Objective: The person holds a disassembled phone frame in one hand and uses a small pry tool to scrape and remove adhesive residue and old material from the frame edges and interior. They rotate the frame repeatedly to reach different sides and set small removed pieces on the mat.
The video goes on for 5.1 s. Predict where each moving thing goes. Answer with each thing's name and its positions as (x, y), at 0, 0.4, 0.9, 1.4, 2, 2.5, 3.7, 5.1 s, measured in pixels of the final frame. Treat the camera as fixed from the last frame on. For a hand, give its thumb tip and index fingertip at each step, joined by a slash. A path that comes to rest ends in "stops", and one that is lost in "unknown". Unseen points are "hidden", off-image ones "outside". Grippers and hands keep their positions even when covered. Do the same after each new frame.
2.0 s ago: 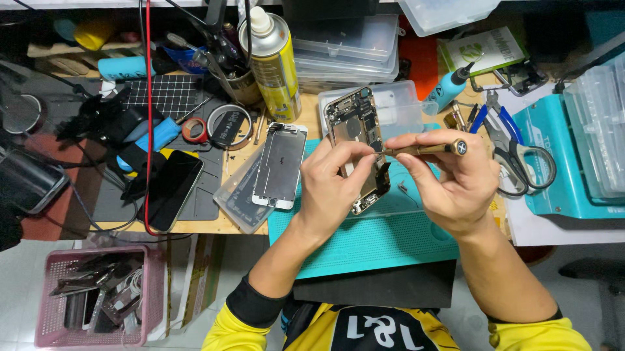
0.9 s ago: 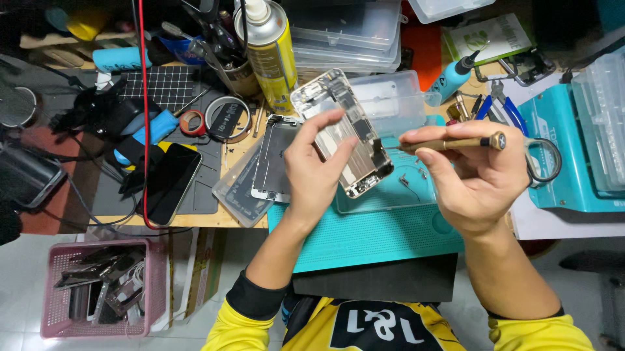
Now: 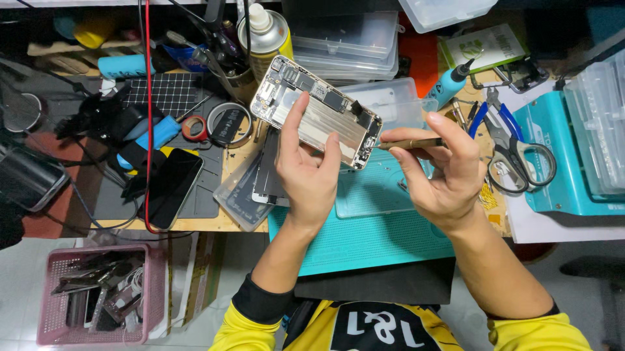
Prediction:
opened phone frame: (316, 112) (318, 112) (317, 113) (319, 115) (318, 114) (320, 115) (320, 113) (306, 105)
gold precision screwdriver: (414, 143) (417, 143) (420, 141) (423, 140) (421, 141) (405, 145) (405, 130) (428, 128)
left hand: (334, 136)/(302, 94) (337, 136)/(306, 94) (334, 136)/(302, 95) (337, 137)/(303, 96) (336, 137)/(302, 94) (337, 135)/(301, 92) (333, 133)/(294, 87) (318, 125)/(292, 97)
right hand: (394, 149)/(431, 115) (398, 149)/(436, 117) (401, 149)/(442, 113) (403, 148)/(448, 113) (400, 149)/(441, 116) (391, 151)/(406, 118) (393, 143)/(406, 100) (423, 117)/(410, 111)

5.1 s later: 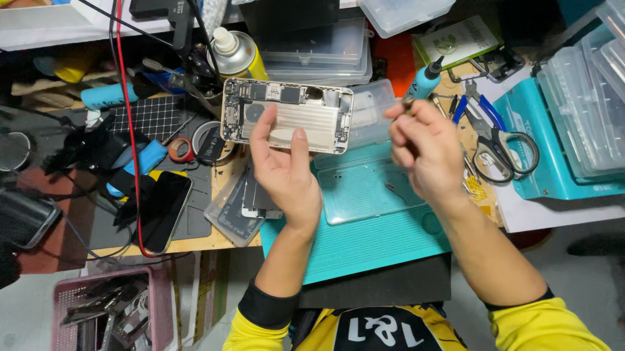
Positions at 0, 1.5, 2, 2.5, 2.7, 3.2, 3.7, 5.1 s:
opened phone frame: (287, 116) (338, 129) (355, 149) (351, 151) (334, 142) (331, 142) (326, 140) (305, 122)
gold precision screwdriver: (410, 127) (411, 144) (414, 133) (414, 130) (426, 132) (416, 135) (442, 151) (430, 149)
left hand: (301, 135)/(273, 110) (354, 133)/(352, 119) (367, 159)/(364, 140) (366, 151)/(361, 139) (344, 138)/(334, 126) (377, 166)/(382, 157) (372, 158)/(379, 155) (310, 166)/(289, 135)
right hand: (404, 116)/(390, 112) (402, 135)/(395, 133) (388, 144)/(388, 139) (397, 135)/(390, 138) (408, 140)/(399, 143) (394, 146)/(396, 143) (460, 114)/(425, 139) (417, 154)/(420, 148)

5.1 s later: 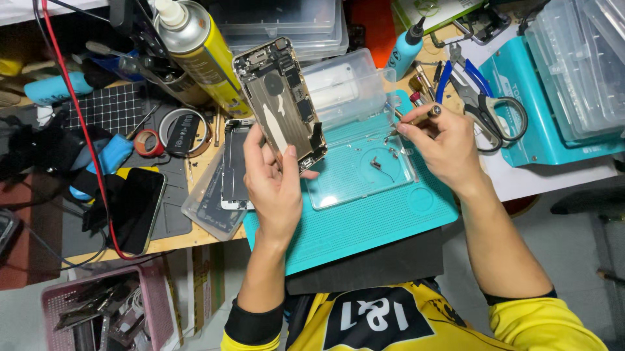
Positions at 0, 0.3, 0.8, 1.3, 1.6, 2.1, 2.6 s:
opened phone frame: (280, 102) (277, 111) (313, 105) (315, 101) (311, 101) stops
gold precision screwdriver: (415, 121) (409, 125) (426, 111) (416, 116) (418, 115) (419, 124) (420, 120)
left hand: (291, 149)/(264, 118) (293, 149)/(290, 119) (350, 155)/(341, 138) (356, 158)/(348, 147) (353, 153)/(344, 149) (350, 152)/(341, 146) (352, 154)/(341, 142)
right hand: (402, 128)/(405, 121) (397, 130)/(399, 123) (419, 115)/(421, 106) (412, 124)/(411, 114) (413, 121)/(413, 112) (404, 131)/(413, 121) (404, 127)/(411, 118)

